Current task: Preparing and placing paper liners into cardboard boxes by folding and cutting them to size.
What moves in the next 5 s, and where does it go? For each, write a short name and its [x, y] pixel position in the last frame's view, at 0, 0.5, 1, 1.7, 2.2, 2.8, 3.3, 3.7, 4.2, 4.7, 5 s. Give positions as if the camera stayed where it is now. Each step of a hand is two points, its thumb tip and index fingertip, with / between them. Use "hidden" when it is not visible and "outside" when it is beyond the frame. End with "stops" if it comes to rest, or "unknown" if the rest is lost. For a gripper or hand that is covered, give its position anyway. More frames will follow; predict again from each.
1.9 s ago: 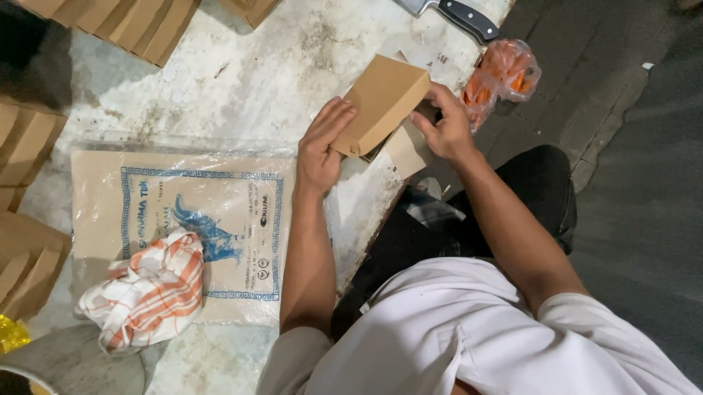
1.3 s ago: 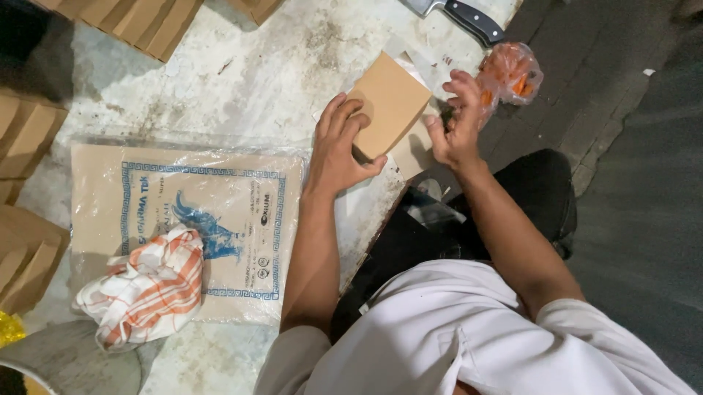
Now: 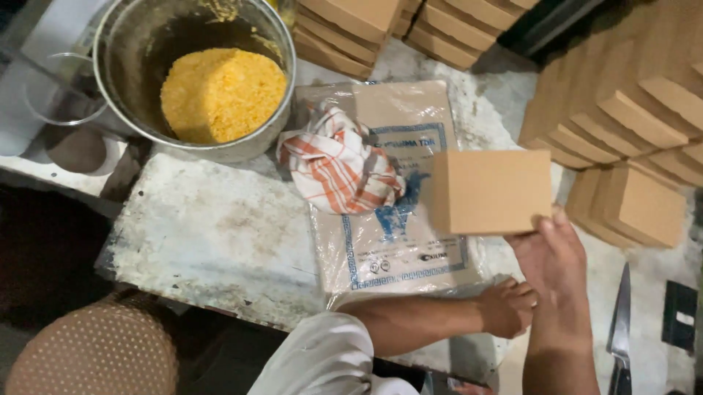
brown cardboard box: [491, 192] outside outside stops
brown cardboard box: [646, 206] [646, 206] [646, 206] [646, 206] [646, 206] [646, 206] [646, 206] [646, 206] [646, 206] [653, 219] [603, 323]
glossy brown paper liner: [532, 323] [532, 323] [532, 323] [532, 323] [532, 323] [562, 305] [568, 294] stops
glossy brown paper liner: [537, 387] [537, 387] [537, 387] [537, 387] [537, 387] [585, 355] [587, 355] [587, 362] stops
right hand: [546, 224]/[549, 220] [431, 26]/[432, 35] [440, 119]/[435, 117] outside [527, 382]/[561, 391] [566, 371]/[570, 371] [553, 363]/[566, 359] [559, 364]/[594, 372] [616, 257]/[678, 246] [639, 250]/[679, 244] [582, 349]/[625, 344]

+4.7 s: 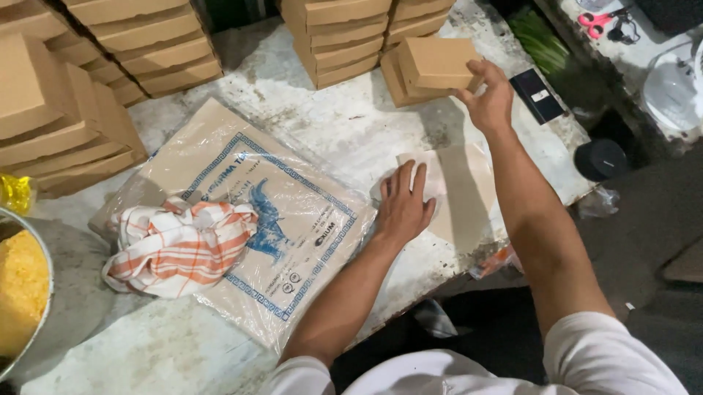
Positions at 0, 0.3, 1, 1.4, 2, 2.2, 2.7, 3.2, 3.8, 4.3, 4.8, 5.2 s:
brown cardboard box: [439, 66] [463, 175] [432, 199] [431, 206] [433, 201] [431, 188] [432, 184] [442, 191] [452, 197] stops
glossy brown paper liner: [439, 173] [439, 173] [439, 173] [439, 173] [477, 158] [476, 160] [478, 158] [542, 177] [498, 231] [463, 228] [450, 226] [446, 228]
left hand: [433, 200]/[422, 168] [448, 211]/[438, 169] [376, 173]/[386, 168] [392, 161]/[376, 166] [387, 170]/[391, 170] [380, 168]/[384, 159] [415, 189]/[388, 162] [414, 187]/[395, 162] [410, 197]/[412, 186] [448, 252]/[422, 245] [448, 242]/[418, 239] [450, 246]/[415, 240]
right hand: [456, 93]/[472, 66] [478, 201]/[494, 173] [471, 252]/[480, 236] [496, 247]/[512, 223] [476, 175]/[489, 164] [473, 175]/[487, 169] [469, 172]/[493, 154] [581, 192]/[585, 190] [530, 226]/[537, 226] [489, 213]/[497, 209] [463, 247]/[478, 237] [461, 239]/[470, 234]

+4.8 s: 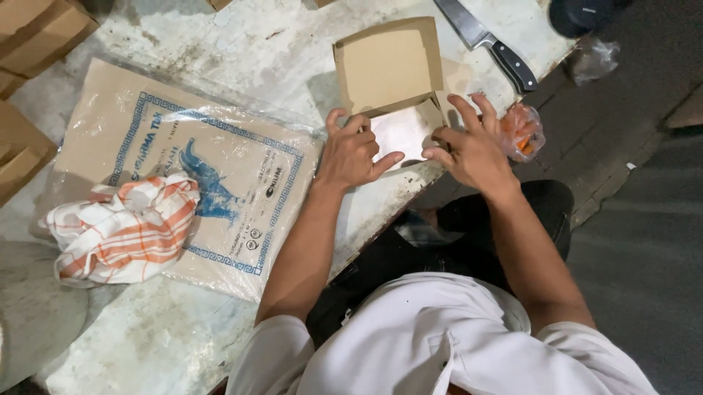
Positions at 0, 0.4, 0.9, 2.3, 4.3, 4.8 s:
brown cardboard box: [393, 97] [396, 101] [393, 102] [433, 126] [170, 133] outside
left hand: [402, 153]/[374, 157] [404, 156]/[372, 158] [350, 103]/[320, 76] [396, 162]/[409, 113] [391, 138]/[381, 107] unknown
right hand: [419, 153]/[436, 137] [419, 145]/[431, 136] [427, 151]/[434, 118] [446, 156]/[483, 131] [234, 113]/[221, 88] outside

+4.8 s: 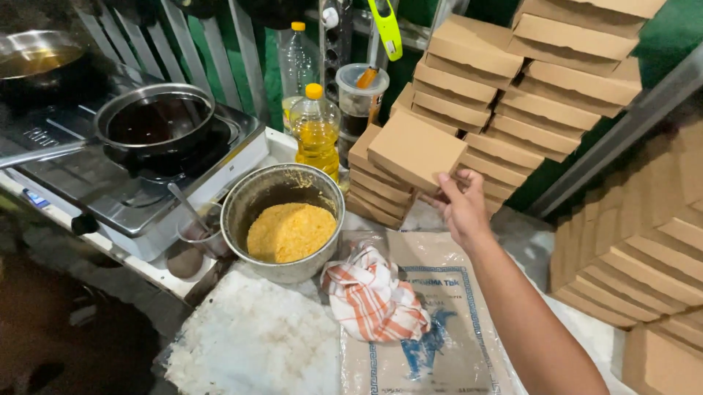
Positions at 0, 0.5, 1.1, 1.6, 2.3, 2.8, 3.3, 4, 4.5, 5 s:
right hand: [444, 173]/[461, 172] [441, 199]/[440, 191] outside outside outside outside outside outside outside outside

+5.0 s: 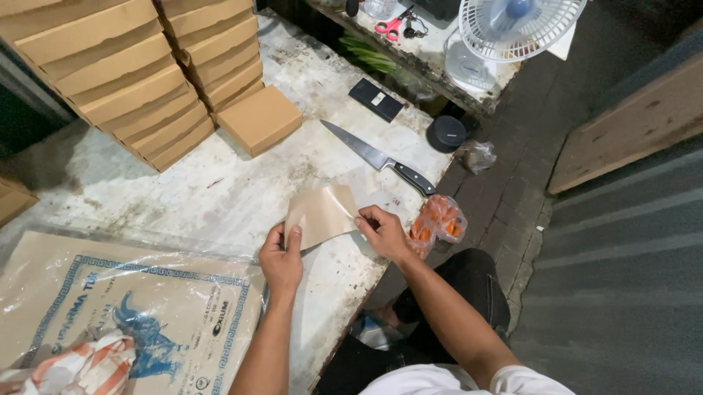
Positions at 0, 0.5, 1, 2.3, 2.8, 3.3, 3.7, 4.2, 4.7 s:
brown cardboard box: [259, 120] [259, 120] [259, 120] [259, 120] [259, 120] [259, 120] [272, 132] [339, 217] [344, 227]
glossy brown paper liner: [322, 214] [323, 215] [324, 215] [324, 216] [341, 222] [359, 262] stops
left hand: [295, 229]/[294, 225] [296, 229]/[295, 225] [296, 228]/[295, 225] [296, 229]/[295, 225] [308, 230]/[304, 222] [317, 244]/[315, 223] [316, 242]/[310, 222] [347, 258]/[331, 221] [340, 250]/[322, 226]
right hand: [357, 220]/[359, 219] [357, 221]/[359, 219] [357, 222]/[359, 219] [357, 222]/[359, 219] [398, 185]/[400, 184] [287, 148]/[279, 104] [303, 149]/[298, 123] [372, 227]/[363, 202] [366, 237]/[383, 190]

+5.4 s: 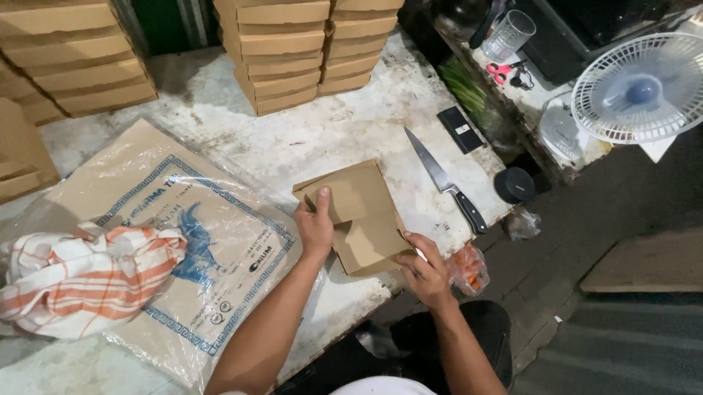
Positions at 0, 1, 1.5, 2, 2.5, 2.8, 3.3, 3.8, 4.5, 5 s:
brown cardboard box: [354, 217] [361, 187] [367, 185] [383, 202] [395, 203] [395, 203] [395, 203] [396, 210] stops
glossy brown paper liner: [391, 278] [391, 278] [391, 278] [457, 236] [457, 229] [406, 237] [401, 239] [395, 243] stops
left hand: [328, 192]/[328, 195] [332, 193]/[339, 193] [338, 192]/[343, 193] [353, 199]/[355, 202] [350, 213]/[345, 194] [370, 235]/[359, 206] [365, 230]/[365, 213] [386, 258]/[364, 256] [388, 261]/[367, 254] [361, 213]/[350, 187]
right hand: [402, 259]/[396, 258] [457, 254]/[508, 237] [403, 280]/[426, 244] [468, 261]/[490, 246] [488, 257]/[514, 233] [437, 233]/[446, 210] [423, 234]/[450, 215] [419, 246]/[430, 235] [397, 276]/[413, 251] [401, 268]/[435, 235]

